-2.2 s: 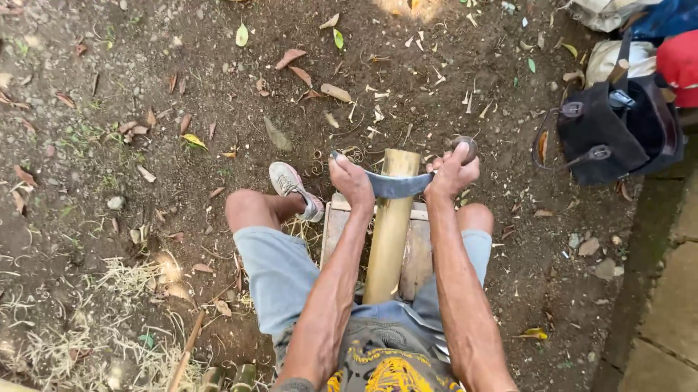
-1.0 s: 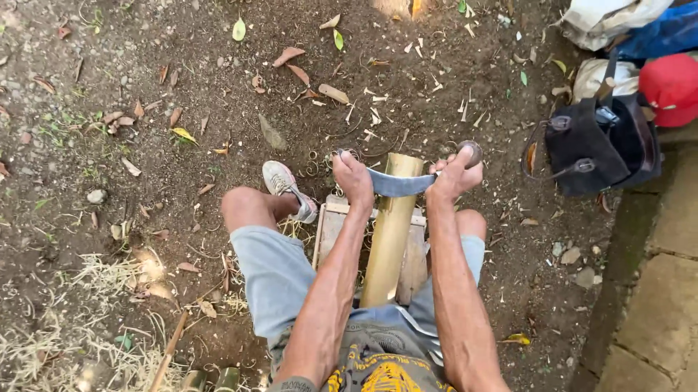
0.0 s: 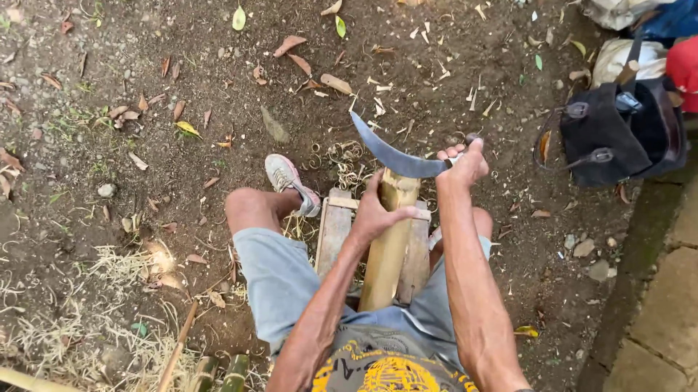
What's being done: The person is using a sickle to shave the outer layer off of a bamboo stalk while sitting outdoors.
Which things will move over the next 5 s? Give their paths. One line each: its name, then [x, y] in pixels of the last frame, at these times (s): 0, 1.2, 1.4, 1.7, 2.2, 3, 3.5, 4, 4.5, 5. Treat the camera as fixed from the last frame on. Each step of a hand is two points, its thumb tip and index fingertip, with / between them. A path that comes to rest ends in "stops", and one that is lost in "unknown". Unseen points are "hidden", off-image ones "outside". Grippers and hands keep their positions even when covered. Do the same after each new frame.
curved sickle: [410, 167] [409, 210] [409, 214] [411, 201] [409, 210] [406, 181] [411, 191] [405, 208] [407, 206] [406, 194]
thick shaved bamboo stalk: [388, 240] [395, 252] stops
left hand: [415, 213]/[384, 172] [350, 173]/[354, 184] [351, 175]/[355, 184] [351, 168]/[355, 176] [348, 176]/[351, 183] [343, 150]/[347, 160] [365, 174]/[354, 170] [378, 204]/[366, 199] [383, 199]/[373, 195] [377, 194]/[366, 191]
right hand: [480, 138]/[471, 138] [473, 173]/[465, 177] [471, 178]/[465, 179] [472, 160]/[463, 166] [474, 169]/[463, 167] [468, 146]/[491, 141] [434, 205]/[439, 196] [424, 223]/[427, 207] [427, 225]/[432, 209] [423, 209]/[426, 194]

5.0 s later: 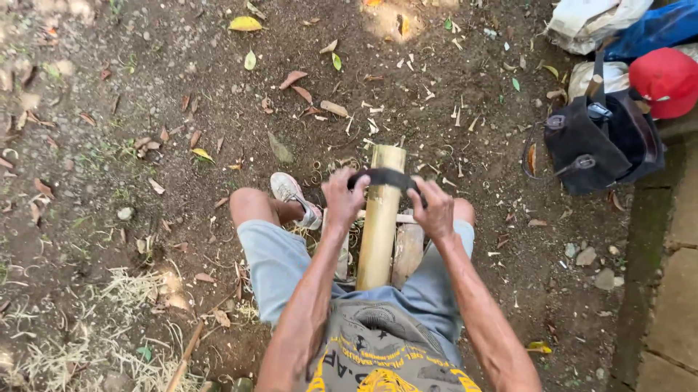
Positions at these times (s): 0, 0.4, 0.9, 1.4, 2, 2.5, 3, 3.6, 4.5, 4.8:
curved sickle: [394, 179] [399, 161] [397, 161] [392, 210] [392, 224] [394, 217] [393, 212] [400, 175] [394, 213] [396, 213]
left hand: [368, 180]/[359, 180] [372, 167]/[362, 169] [372, 162]/[363, 165] [362, 215]/[354, 212] [350, 188]/[350, 193] [348, 188]/[349, 194] [353, 183]/[352, 195] [376, 178]/[369, 173] [349, 181]/[353, 190] [341, 183]/[346, 192]
right hand: [410, 191]/[411, 177] [417, 174]/[422, 164] [417, 172]/[423, 163] [409, 221]/[415, 205] [408, 226]/[412, 216] [449, 190]/[446, 188] [409, 219]/[410, 208] [414, 184]/[426, 191] [407, 214]/[410, 208] [449, 184]/[459, 181]

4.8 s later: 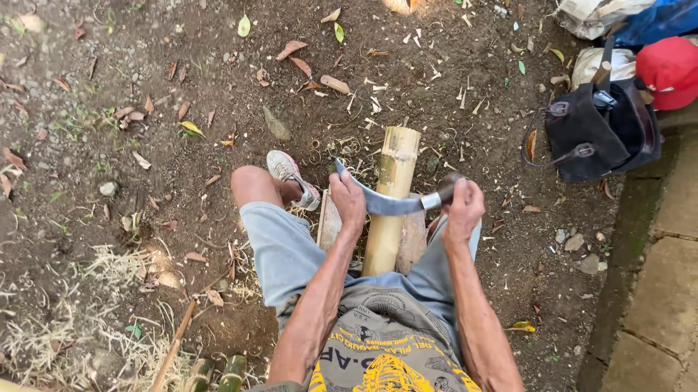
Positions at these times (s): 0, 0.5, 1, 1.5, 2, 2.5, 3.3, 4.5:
curved sickle: [400, 207] [402, 191] [404, 209] [405, 208] [409, 189] [408, 183] [407, 205] [406, 186]
left hand: [343, 172]/[347, 181] [344, 159]/[353, 167] [344, 177]/[351, 183] [349, 169]/[358, 177] [353, 169]/[361, 177] [350, 151]/[360, 159] [349, 173]/[360, 182] [344, 153]/[354, 162]
right hand: [459, 182]/[469, 178] [463, 152]/[456, 157] [466, 169]/[459, 174] [468, 159]/[464, 168] [472, 154]/[469, 156] [472, 148]/[466, 152] [462, 160]/[460, 164] [469, 141]/[462, 147]

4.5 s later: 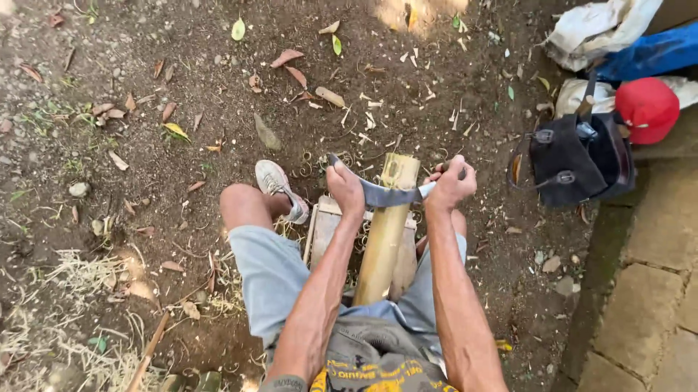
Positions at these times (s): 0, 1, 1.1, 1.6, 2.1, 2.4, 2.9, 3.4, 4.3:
curved sickle: [398, 197] [402, 176] [403, 184] [405, 185] [408, 166] [398, 200] [396, 212] [400, 231] [393, 205]
thick shaved bamboo stalk: [385, 230] [385, 230] [385, 230] [385, 230] [385, 230] [398, 223] [394, 233] [406, 231] [406, 231]
left hand: [337, 163]/[346, 171] [343, 142]/[351, 151] [342, 153]/[352, 161] [348, 146]/[352, 156] [353, 126]/[359, 139] [386, 234]/[374, 213] [404, 256]/[370, 235] [349, 195]/[352, 200] [343, 172]/[351, 184]
right hand: [460, 155]/[452, 161] [466, 136]/[462, 138] [464, 144]/[462, 144] [471, 148]/[457, 153] [475, 133]/[461, 139] [466, 164]/[453, 168] [456, 173]/[449, 176] [457, 196]/[449, 198] [456, 170]/[451, 175]

